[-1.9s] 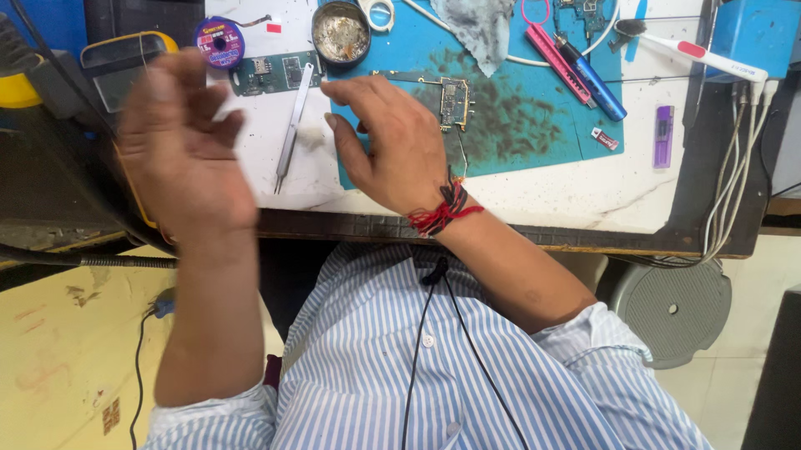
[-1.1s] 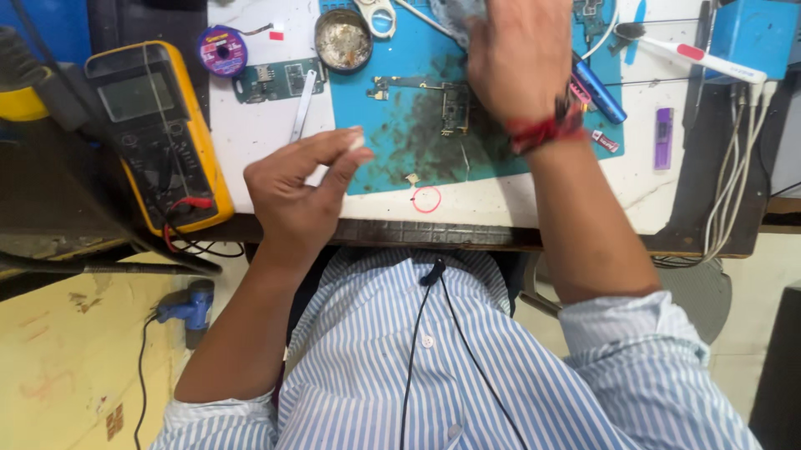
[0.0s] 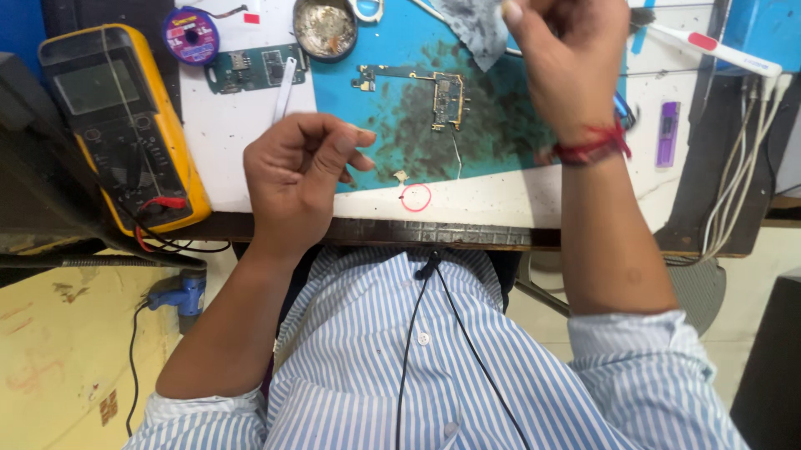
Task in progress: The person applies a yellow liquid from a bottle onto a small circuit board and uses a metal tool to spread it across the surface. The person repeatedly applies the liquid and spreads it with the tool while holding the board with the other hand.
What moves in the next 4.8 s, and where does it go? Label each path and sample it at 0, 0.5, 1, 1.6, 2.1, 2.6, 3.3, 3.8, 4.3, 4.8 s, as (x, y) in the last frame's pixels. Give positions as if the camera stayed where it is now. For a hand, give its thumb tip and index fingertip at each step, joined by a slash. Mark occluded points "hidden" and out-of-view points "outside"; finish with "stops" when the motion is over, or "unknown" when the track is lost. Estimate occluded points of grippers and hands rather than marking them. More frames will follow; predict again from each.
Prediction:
metal tweezers: (280, 110) (280, 110) (388, 104) (503, 98) (573, 163) (499, 183) (519, 171) (590, 167) (598, 177) (587, 185)
yellow squeeze bottle: hidden hidden hidden hidden hidden hidden hidden hidden (438, 27) (419, 97)
green rectangular circuit board: (255, 69) (255, 69) (257, 64) (320, 97) stops
tiny white cotton wad: hidden hidden hidden hidden hidden (408, 170) (431, 161) (501, 133) (505, 149) (495, 159)
left hand: (345, 137)/(349, 140) (317, 124)/(330, 122) (166, 138)/(195, 147) (282, 127)/(315, 132) (404, 164)/(390, 152) (415, 175)/(402, 163) (371, 146)/(336, 109) (444, 17)/outside (423, 55)/(432, 16) (388, 100)/(412, 82)
right hand: (508, 5)/(527, 20) (466, 22)/(471, 13) (286, 143)/(273, 129) (514, 107)/(518, 68) (523, 153)/(534, 136) (469, 194)/(472, 169) (496, 181)/(497, 161) (563, 169)/(564, 151) (562, 182)/(566, 166) (554, 187)/(557, 173)

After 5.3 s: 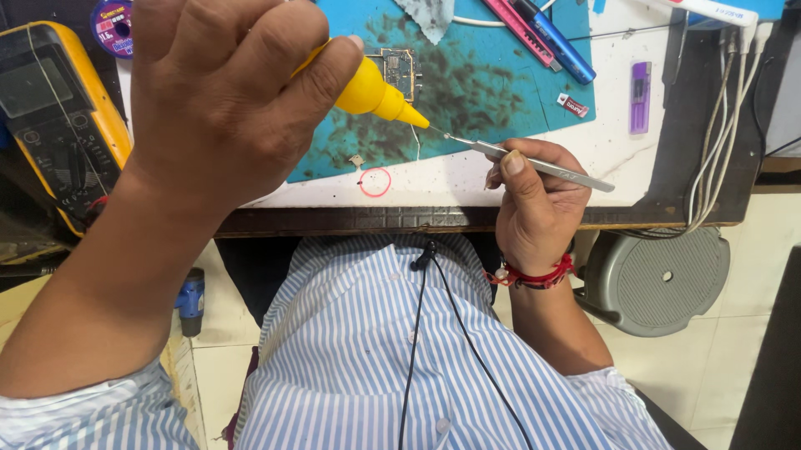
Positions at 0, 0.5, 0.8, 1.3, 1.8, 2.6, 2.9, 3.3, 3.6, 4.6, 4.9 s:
metal tweezers: (532, 164) (527, 162) (522, 158) (522, 144) (461, 105) (494, 124) (468, 148) (447, 165) (449, 163) stops
yellow squeeze bottle: (335, 77) (325, 85) (312, 92) (224, 88) (149, 110) (169, 109) stops
L-shaped phone circuit board: (398, 72) (398, 72) (398, 72) (398, 72) (398, 72) (384, 91) (365, 112) (361, 108) stops
tiny white cotton wad: (447, 135) (442, 136) (436, 135) (433, 117) (403, 77) hidden hidden hidden hidden hidden hidden
left hand: (299, 88)/(321, 67) (291, 88)/(312, 67) (286, 92)/(306, 74) (260, 103)/(209, 66) (220, 130)/(89, 99) (423, 118)/(382, 54) (384, 151)/(364, 102) (388, 156)/(362, 101) stops
right hand: (516, 161)/(517, 144) (511, 161)/(512, 143) (508, 158)/(509, 140) (493, 144)/(499, 126) (419, 92)/(425, 79) (469, 122)/(473, 104) (440, 140)/(442, 120) (429, 155)/(424, 137) stops

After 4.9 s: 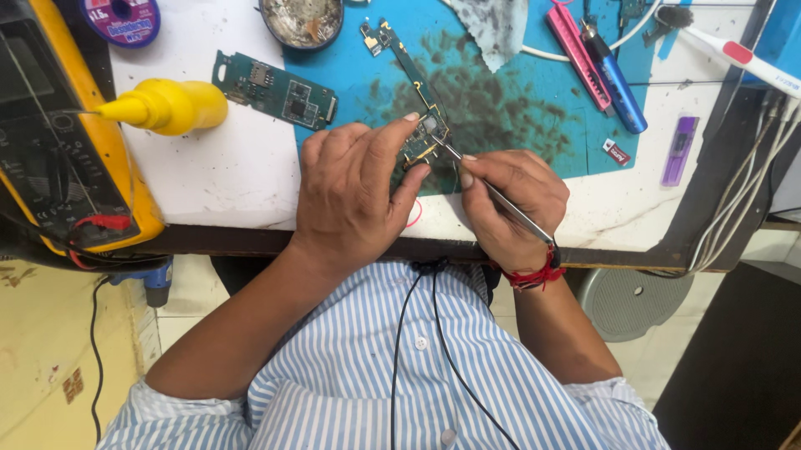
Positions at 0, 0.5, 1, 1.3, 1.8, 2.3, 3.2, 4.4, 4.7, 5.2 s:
metal tweezers: (493, 189) (486, 186) (490, 183) (495, 185) (494, 193) (494, 189) (489, 193) (474, 191) stops
right hand: (467, 172)/(468, 157) (463, 168)/(467, 150) (467, 167)/(470, 152) (474, 168)/(476, 155) (470, 172)/(473, 159) (470, 173)/(472, 160) (468, 181)/(477, 161) (457, 182)/(458, 167) stops

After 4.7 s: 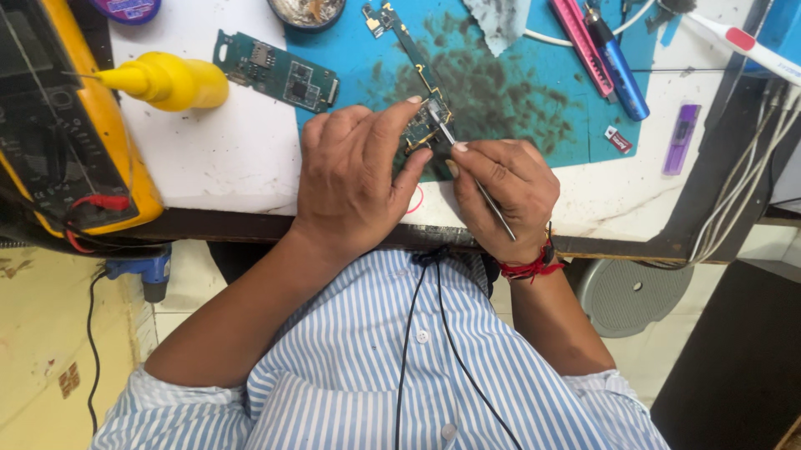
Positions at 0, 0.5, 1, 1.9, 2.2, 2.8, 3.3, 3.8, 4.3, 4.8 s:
metal tweezers: (474, 176) (477, 177) (474, 171) (478, 173) (480, 177) (483, 182) (477, 178) (484, 185) (492, 206) (490, 195)
left hand: (425, 157)/(413, 100) (425, 158)/(412, 101) (427, 158)/(413, 100) (427, 157)/(412, 101) (428, 157)/(413, 102) (427, 157)/(415, 102) (425, 157)/(411, 102) (421, 159)/(406, 101) (419, 165)/(423, 147) (359, 133)/(372, 98)
right hand: (460, 171)/(460, 153) (458, 165)/(461, 147) (458, 163)/(461, 144) (463, 163)/(465, 144) (466, 165)/(471, 147) (469, 167)/(471, 151) (463, 168)/(466, 152) (467, 169)/(474, 157) (477, 197)/(479, 184) (466, 197)/(477, 170)

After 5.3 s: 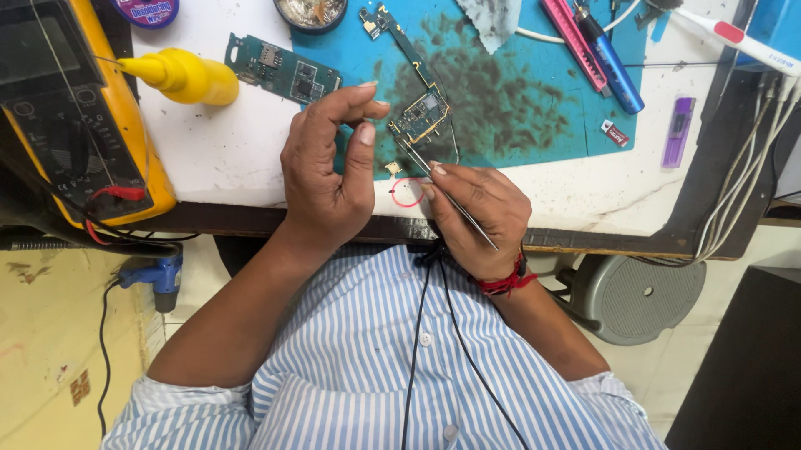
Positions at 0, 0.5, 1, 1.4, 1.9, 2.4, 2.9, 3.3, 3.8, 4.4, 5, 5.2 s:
metal tweezers: (448, 195) (467, 188) (476, 187) (479, 183) (479, 185) (475, 191) (480, 187) (479, 188) (468, 197) (458, 201) stops
left hand: (366, 126)/(369, 92) (419, 164)/(405, 91) (422, 154)/(409, 93) (423, 153)/(409, 92) (424, 154)/(408, 93) (424, 154)/(409, 94) (423, 154)/(409, 94) (424, 155)/(410, 96) (426, 154)/(411, 96) (423, 152)/(410, 97) (421, 159)/(408, 100) (417, 168)/(410, 102)
right hand: (429, 189)/(435, 167) (453, 179)/(458, 161) (454, 176)/(458, 162) (455, 173)/(460, 156) (459, 175)/(463, 161) (462, 176)/(465, 166) (462, 178)/(467, 167) (463, 180)/(467, 168) (461, 184)/(464, 172) (454, 190)/(455, 175) stops

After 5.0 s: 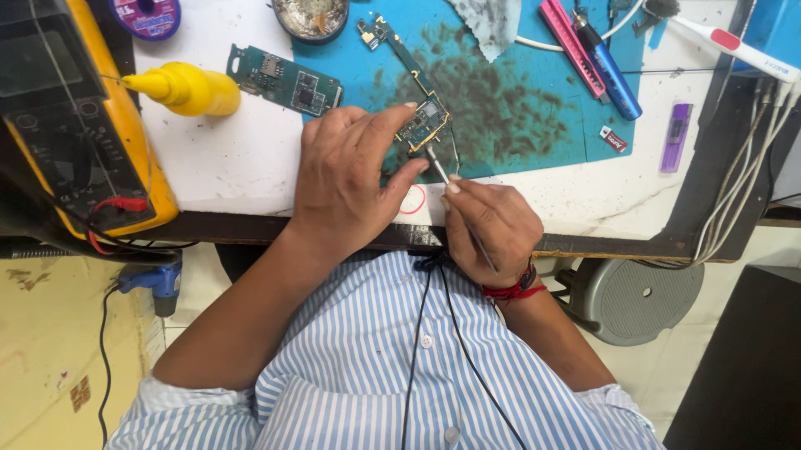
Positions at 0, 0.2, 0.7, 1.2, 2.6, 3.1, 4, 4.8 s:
metal tweezers: (461, 207) (461, 207) (461, 209) (476, 206) (488, 200) (490, 196) (471, 205) (464, 209)
left hand: (421, 167)/(409, 108) (417, 175)/(410, 111) (402, 169)/(411, 111) (401, 171)/(409, 113) (415, 162)/(411, 147) (418, 169)/(414, 154) (405, 176)/(413, 141) (402, 173)/(414, 141)
right hand: (453, 197)/(456, 183) (454, 198)/(455, 184) (451, 201)/(452, 189) (462, 199)/(467, 188) (471, 195)/(479, 175) (470, 188)/(471, 175) (452, 193)/(457, 182) (455, 195)/(458, 184)

